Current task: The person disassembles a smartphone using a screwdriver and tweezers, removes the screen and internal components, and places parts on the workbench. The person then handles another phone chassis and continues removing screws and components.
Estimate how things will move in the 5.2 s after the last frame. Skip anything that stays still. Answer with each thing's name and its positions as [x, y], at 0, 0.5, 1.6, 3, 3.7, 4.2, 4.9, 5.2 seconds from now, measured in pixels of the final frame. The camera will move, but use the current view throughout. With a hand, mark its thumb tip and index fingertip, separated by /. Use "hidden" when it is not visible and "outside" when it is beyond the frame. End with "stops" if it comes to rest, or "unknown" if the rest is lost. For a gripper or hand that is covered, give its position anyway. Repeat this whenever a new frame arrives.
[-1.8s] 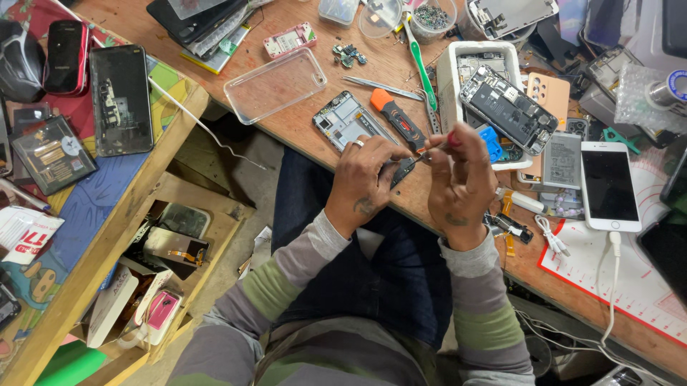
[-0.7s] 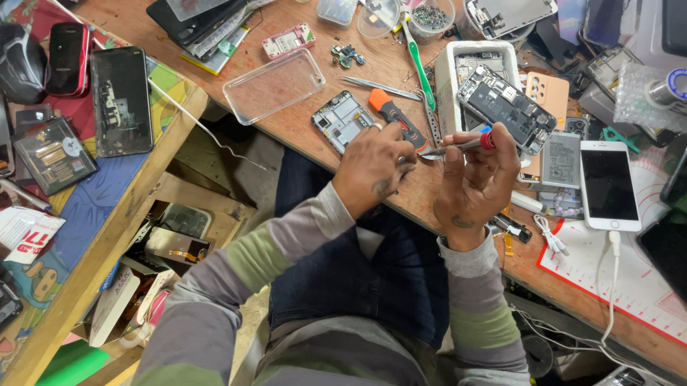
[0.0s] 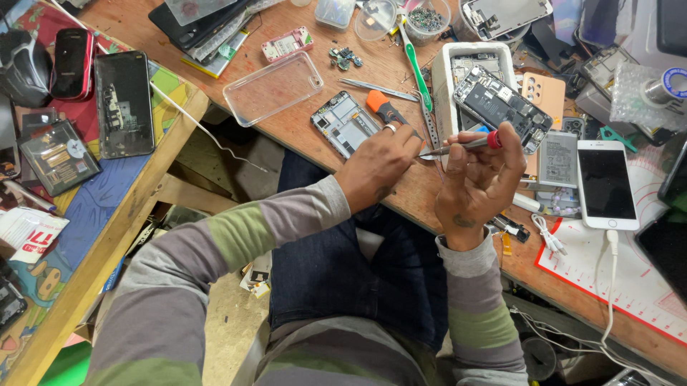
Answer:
precision screwdriver with red cap: [464, 146] [445, 146] [463, 143] [469, 144] [417, 153] [415, 150] [406, 153] [404, 152]
right hand: [456, 148]/[504, 127] [436, 148]/[478, 122] [452, 147]/[501, 124] [455, 147]/[504, 124] [410, 158]/[444, 133] [406, 158]/[441, 132] [396, 154]/[419, 129] [391, 159]/[418, 126]

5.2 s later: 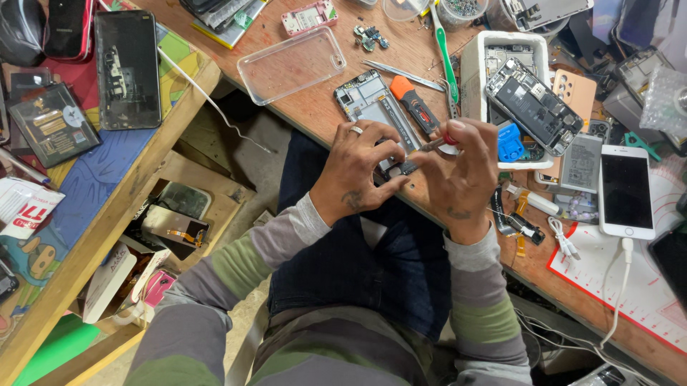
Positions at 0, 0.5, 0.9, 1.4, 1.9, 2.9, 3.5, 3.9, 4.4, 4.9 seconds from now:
precision screwdriver with red cap: [436, 144] [443, 140] [440, 141] [448, 139] [449, 138] [475, 134] [482, 137] [461, 140] [449, 143] [448, 144]
left hand: [406, 183]/[396, 160] [406, 183]/[398, 161] [406, 182]/[397, 160] [407, 182]/[398, 162] [406, 181]/[404, 148] [421, 144]/[410, 143] unknown
right hand: [421, 149]/[455, 116] [436, 143]/[471, 113] [433, 149]/[473, 117] [436, 145]/[478, 113] [431, 146]/[479, 110] [457, 140]/[517, 118] [464, 142]/[526, 121] [444, 145]/[500, 118] [429, 149]/[476, 118] [429, 151]/[474, 122]

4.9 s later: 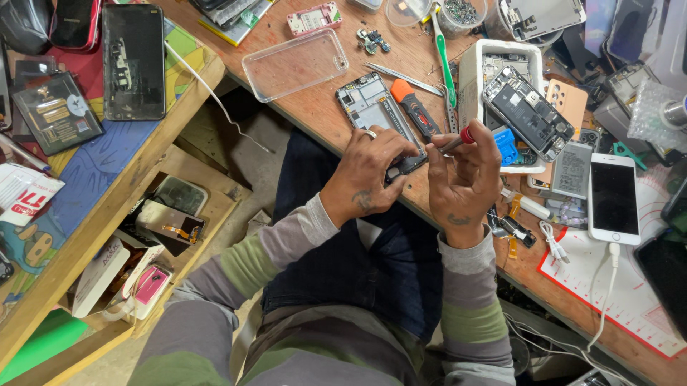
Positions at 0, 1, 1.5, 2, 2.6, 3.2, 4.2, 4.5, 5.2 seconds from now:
precision screwdriver with red cap: [449, 145] [444, 154] [443, 156] [451, 152] [471, 153] [485, 154] [469, 151] [452, 155] [441, 160]
left hand: [403, 182]/[414, 154] [403, 180]/[413, 156] [404, 178]/[412, 156] [404, 178]/[413, 157] [418, 170]/[412, 165] [433, 134]/[423, 130] [407, 190]/[420, 156] [400, 197]/[416, 160] [400, 194]/[413, 157]
right hand: [430, 151]/[475, 123] [436, 160]/[467, 133] [433, 163]/[472, 138] [455, 154]/[490, 130] [475, 157]/[519, 135] [489, 158]/[535, 137] [467, 157]/[505, 135] [446, 158]/[478, 138] [421, 164]/[459, 140]

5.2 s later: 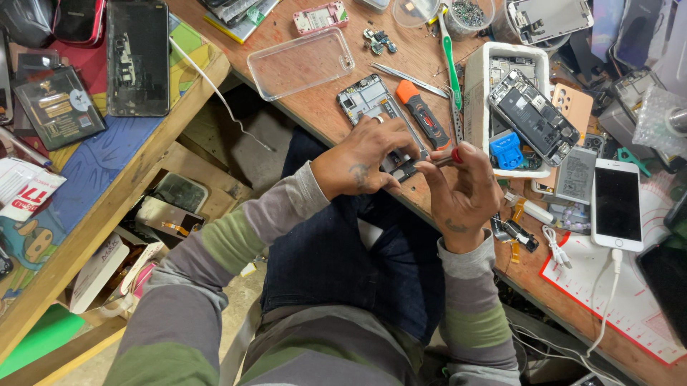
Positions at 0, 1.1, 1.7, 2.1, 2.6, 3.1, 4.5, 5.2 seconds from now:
precision screwdriver with red cap: [441, 161] [445, 164] [447, 164] [460, 161] [471, 161] [475, 161] [485, 158] [491, 154]
left hand: [400, 194]/[414, 157] [399, 169]/[413, 156] [399, 166]/[412, 159] [397, 166]/[410, 164] [415, 178]/[409, 169] [412, 170]/[409, 160] [427, 101]/[425, 97] [445, 64]/[445, 60]
right hand: [421, 165]/[460, 141] [431, 170]/[461, 141] [439, 170]/[471, 145] [458, 163]/[495, 144] [469, 164]/[513, 147] [471, 163]/[514, 146] [482, 158]/[526, 140] [484, 155]/[531, 138]

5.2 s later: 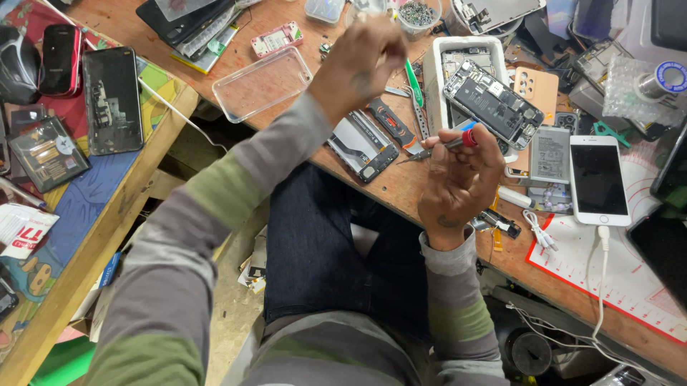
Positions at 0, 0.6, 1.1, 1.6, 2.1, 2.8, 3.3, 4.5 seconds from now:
precision screwdriver with red cap: [445, 146] [406, 161] [388, 164] [388, 162] [383, 178] [384, 163] [387, 173] [394, 164]
left hand: [395, 62]/[394, 59] [354, 176]/[376, 158] [355, 173]/[376, 160] [353, 172]/[374, 161] [353, 170]/[374, 161] [352, 170]/[373, 160] [353, 174]/[375, 161] [352, 176]/[359, 172]
right hand: [440, 148]/[480, 126] [398, 168]/[425, 147] [382, 172]/[405, 150] [382, 167]/[405, 146] [377, 177]/[397, 162] [376, 175]/[402, 143] [373, 179]/[402, 151] [386, 174]/[418, 147]

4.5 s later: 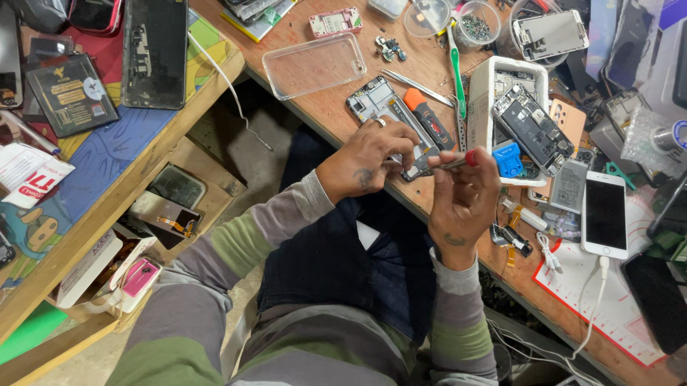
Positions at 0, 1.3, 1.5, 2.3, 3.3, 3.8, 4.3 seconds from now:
precision screwdriver with red cap: [450, 164] [477, 173] [478, 173] [446, 158] [434, 150] [444, 152] [447, 152]
left hand: [396, 170]/[405, 167] [486, 22]/[478, 15] [466, 23]/[476, 15] [391, 148]/[404, 152] [392, 152]/[404, 155] [395, 168]/[401, 162] [398, 175]/[404, 161]
right hand: [436, 173]/[480, 151] [467, 178]/[520, 163] [467, 178]/[519, 161] [435, 163]/[484, 144] [430, 159]/[459, 126] [435, 159]/[474, 134] [434, 156]/[481, 136]

